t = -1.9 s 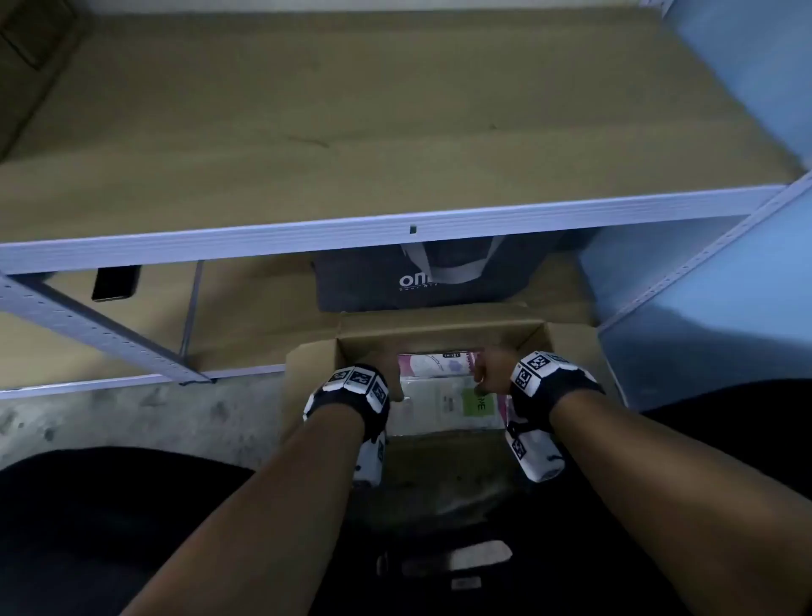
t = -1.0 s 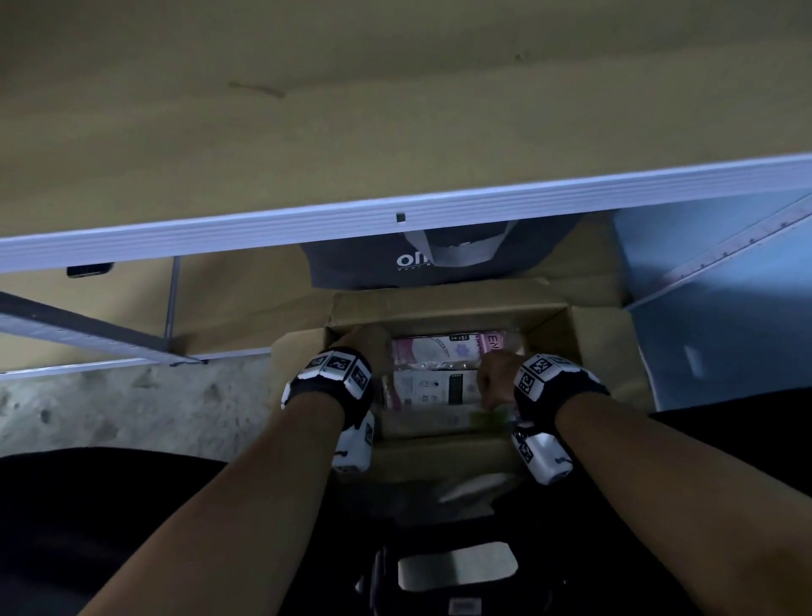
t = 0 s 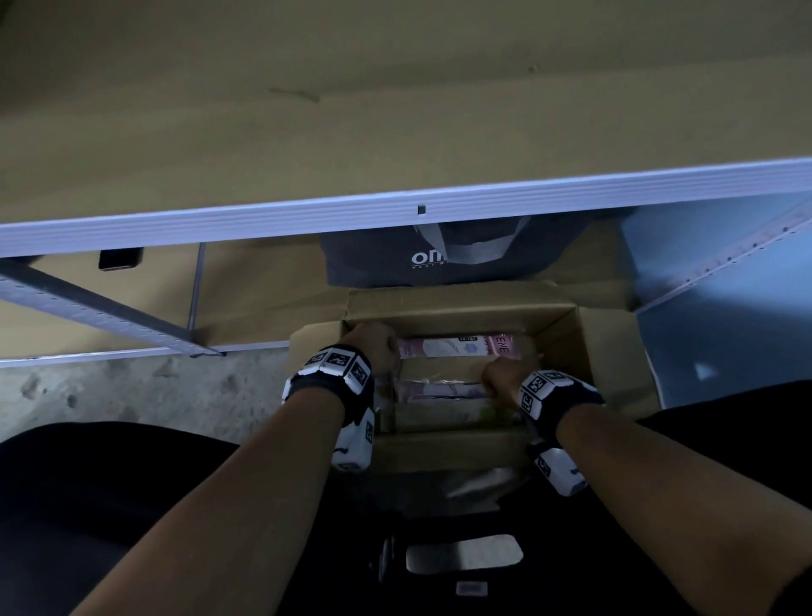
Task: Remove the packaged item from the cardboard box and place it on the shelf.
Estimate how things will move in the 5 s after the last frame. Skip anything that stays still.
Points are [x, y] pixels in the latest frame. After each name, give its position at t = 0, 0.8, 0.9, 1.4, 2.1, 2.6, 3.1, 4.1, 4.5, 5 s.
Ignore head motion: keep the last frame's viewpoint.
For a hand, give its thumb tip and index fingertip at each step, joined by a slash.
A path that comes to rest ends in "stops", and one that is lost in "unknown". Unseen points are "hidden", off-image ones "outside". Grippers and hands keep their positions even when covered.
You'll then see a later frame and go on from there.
sock packets with green label and black socks: [450, 410] [569, 346] [577, 339] [596, 320] [601, 311] [606, 305] [606, 305] [609, 306] [585, 302] outside
pink packets of beige stockings: [457, 353] [457, 353] [457, 353] [457, 353] [464, 354] [455, 355] [450, 355] [459, 367] [445, 361] [154, 178]
left hand: [391, 348]/[391, 359] [412, 382]/[411, 379] [413, 386]/[417, 382] [437, 381]/[443, 353] [443, 343]/[467, 331] [429, 384]/[438, 365] [431, 392]/[436, 364] [427, 381]/[436, 344] [389, 377]/[403, 355] outside
right hand: [495, 393]/[491, 387] [622, 340]/[632, 342] [635, 333]/[644, 336] [649, 317]/[659, 318] [660, 308]/[671, 308] [667, 304]/[679, 306] [668, 304]/[683, 306] [682, 301]/[696, 305] [696, 289]/[729, 301] outside

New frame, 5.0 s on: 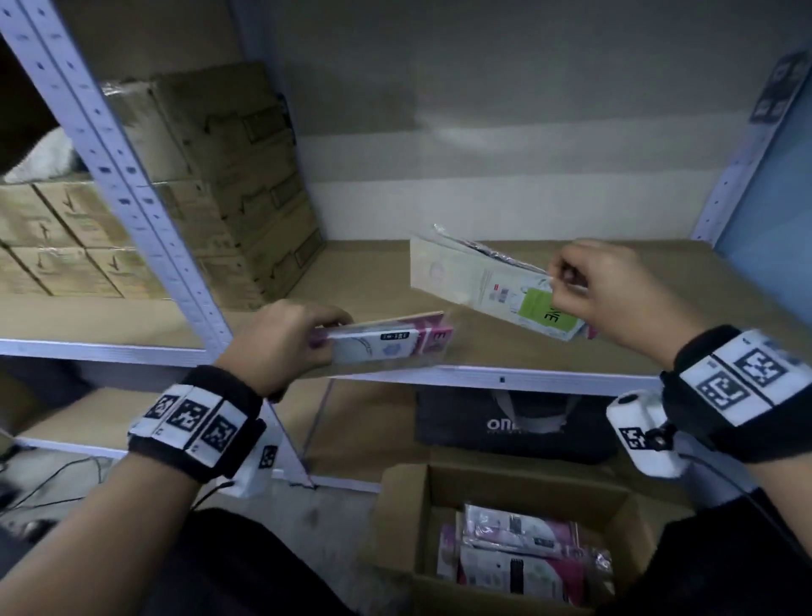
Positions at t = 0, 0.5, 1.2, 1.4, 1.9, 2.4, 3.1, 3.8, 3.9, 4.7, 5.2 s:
sock packets with green label and black socks: [497, 285] [405, 288] [412, 312] [399, 308] [370, 285] stops
pink packets of beige stockings: [384, 343] [346, 301] [340, 313] [338, 317] [331, 285] [331, 281] [325, 293] stops
pink and white sock packets: [520, 530] [520, 530] [520, 530] [520, 530] [520, 530] [520, 530] [520, 530] [520, 530] [520, 530] [501, 546] [504, 551]
left hand: [328, 347]/[348, 326] [301, 337]/[316, 330] [328, 340]/[308, 315] [333, 346]/[309, 322] [345, 312]/[324, 307] [338, 313]/[317, 295] [435, 387]/[436, 378] [479, 526]/[476, 517] [480, 526]/[476, 519] [464, 489]/[463, 494] [464, 484]/[461, 496]
right hand: [557, 286]/[557, 288] [437, 305]/[433, 302] [427, 326]/[439, 312] [413, 333]/[415, 319] [366, 320]/[369, 307] [371, 306]/[375, 300] [484, 378]/[483, 383] [561, 524]/[563, 526] [558, 534]/[564, 538] [541, 559]/[529, 553] [535, 557]/[530, 549]

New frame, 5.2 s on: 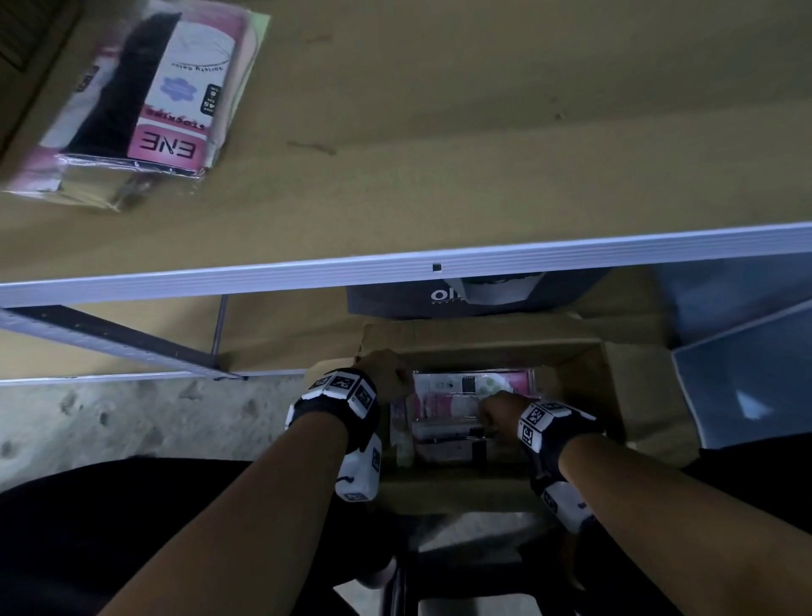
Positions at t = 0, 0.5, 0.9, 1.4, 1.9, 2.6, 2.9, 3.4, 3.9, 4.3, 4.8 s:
pink and white sock packets: [459, 425] [455, 429] [459, 426] [546, 405] [619, 376] [596, 357] [597, 359] [600, 350] [593, 351] [586, 390] [479, 367]
pink and white sock packets: [463, 451] [463, 451] [463, 451] [463, 451] [463, 451] [499, 430] [496, 429] [487, 429] [490, 435] [467, 443] [348, 488]
left hand: [407, 380]/[405, 390] [399, 380]/[400, 385] [397, 381]/[400, 387] [413, 397]/[413, 398] [443, 415]/[441, 410] [456, 435]/[455, 422] [462, 422]/[460, 407] [464, 413]/[469, 384] [463, 427]/[459, 410] [443, 426]/[440, 412] [317, 467]/[326, 439]
right hand: [493, 429]/[487, 418] [495, 440]/[489, 432] [504, 431]/[485, 417] [570, 395]/[589, 389] [640, 368]/[657, 369] [613, 348]/[634, 348] [619, 348]/[641, 350] [616, 339]/[630, 343] [613, 340]/[629, 343] [604, 370]/[629, 376] [513, 351]/[527, 336]

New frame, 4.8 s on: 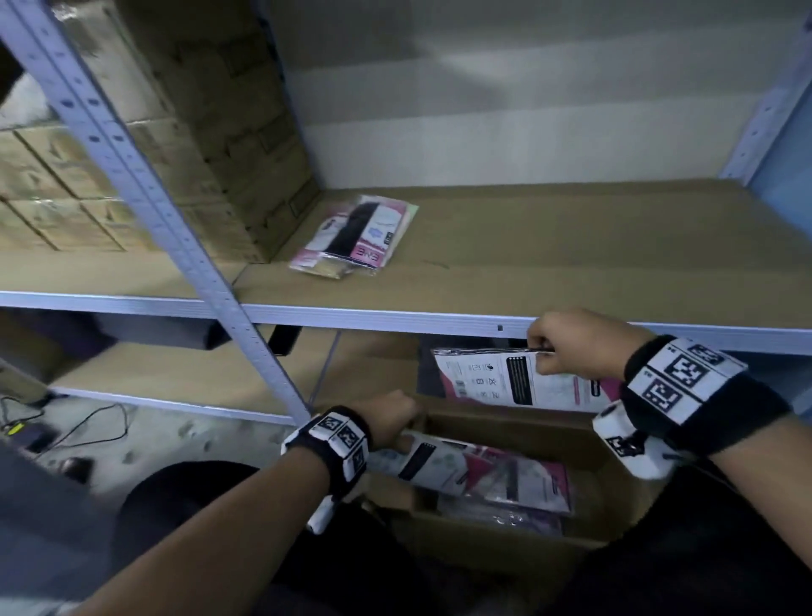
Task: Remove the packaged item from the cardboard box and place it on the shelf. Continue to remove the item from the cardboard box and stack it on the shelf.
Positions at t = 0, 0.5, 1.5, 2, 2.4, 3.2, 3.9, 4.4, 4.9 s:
pink and white sock packets: [520, 380] [429, 256] [378, 226] [374, 213] [372, 210] [369, 240] stops
pink and white sock packets: [425, 462] [281, 368] [313, 231] [319, 222] [312, 210] [314, 236] stops
purple and white sock packets: [520, 483] [520, 483] [520, 483] [520, 483] [520, 483] [520, 483] [520, 483] [520, 483] [504, 473]
left hand: [406, 445]/[413, 430] [250, 351]/[248, 342] [287, 226]/[281, 238] [303, 228]/[294, 226] [325, 236]/[321, 228] [487, 378]/[483, 377] [472, 461]/[469, 458] [468, 463]/[461, 465] [465, 455]/[460, 461]
right hand: [539, 360]/[547, 355] [443, 232]/[456, 233] [389, 216]/[382, 219] [371, 225]/[369, 217] [367, 243]/[368, 230] [525, 383]/[528, 389] [537, 478]/[541, 465] [526, 495]/[507, 467] [513, 475]/[501, 453]

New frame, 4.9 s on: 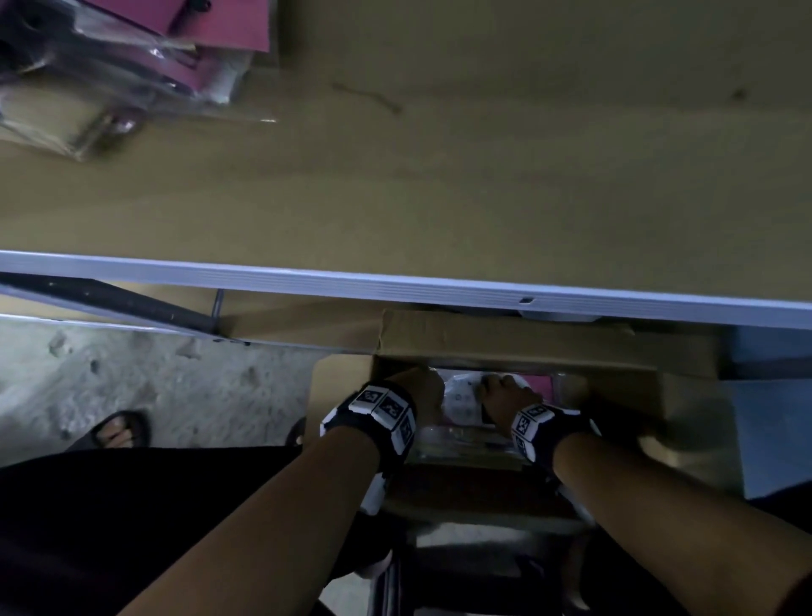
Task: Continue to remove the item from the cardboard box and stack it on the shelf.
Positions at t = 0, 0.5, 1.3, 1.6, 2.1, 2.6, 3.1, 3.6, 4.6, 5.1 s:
purple and white sock packets: [482, 396] [478, 401] [476, 397] [477, 401] [474, 396] [585, 386] [745, 428] [732, 405] [660, 411] [667, 405]
purple and cream sock packets: hidden hidden hidden hidden [481, 412] [481, 412] [481, 412] [503, 402] [508, 415] [482, 399]
left hand: [435, 402]/[428, 400] [440, 412]/[444, 396] [426, 410]/[422, 400] [426, 410]/[423, 402] [414, 416]/[417, 411] [429, 435]/[417, 431] [453, 415]/[455, 394] [465, 420]/[481, 382] [479, 417]/[485, 400] [466, 424]/[480, 396]
right hand: [495, 406]/[480, 372] [475, 413]/[468, 379] [496, 411]/[503, 414] [500, 407]/[510, 417] [521, 394]/[500, 375] [636, 390]/[629, 383] outside/[803, 428] outside/[797, 418] [732, 423]/[709, 410] [750, 422]/[722, 417]

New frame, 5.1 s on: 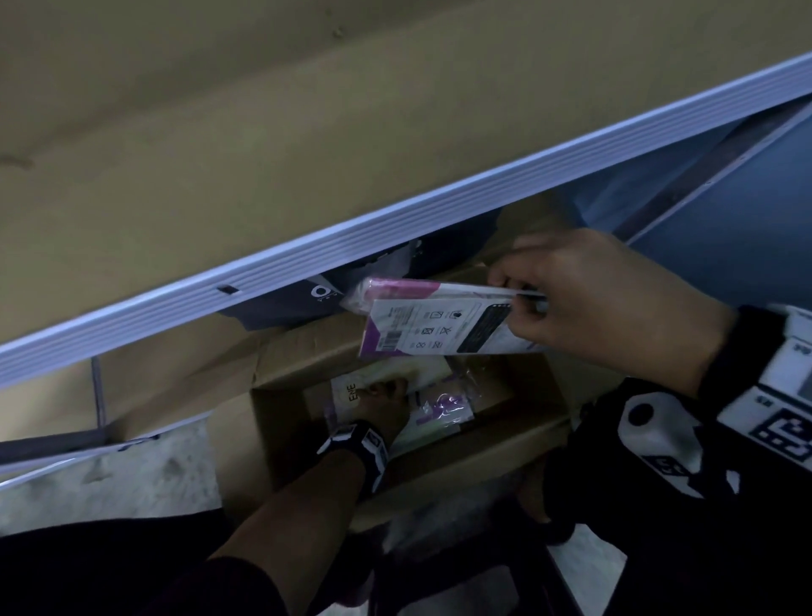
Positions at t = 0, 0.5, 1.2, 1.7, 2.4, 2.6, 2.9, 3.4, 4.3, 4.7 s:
purple and white sock packets: [457, 323] [451, 325] [299, 339] outside outside outside outside outside outside outside
purple and cream sock packets: [393, 385] [411, 392] [329, 447] outside outside outside outside outside outside hidden
left hand: [387, 414]/[393, 382] [402, 387]/[398, 373] [273, 454]/[295, 411] unknown
right hand: [514, 306]/[498, 312] [511, 305]/[492, 312] [342, 354]/[254, 327] unknown

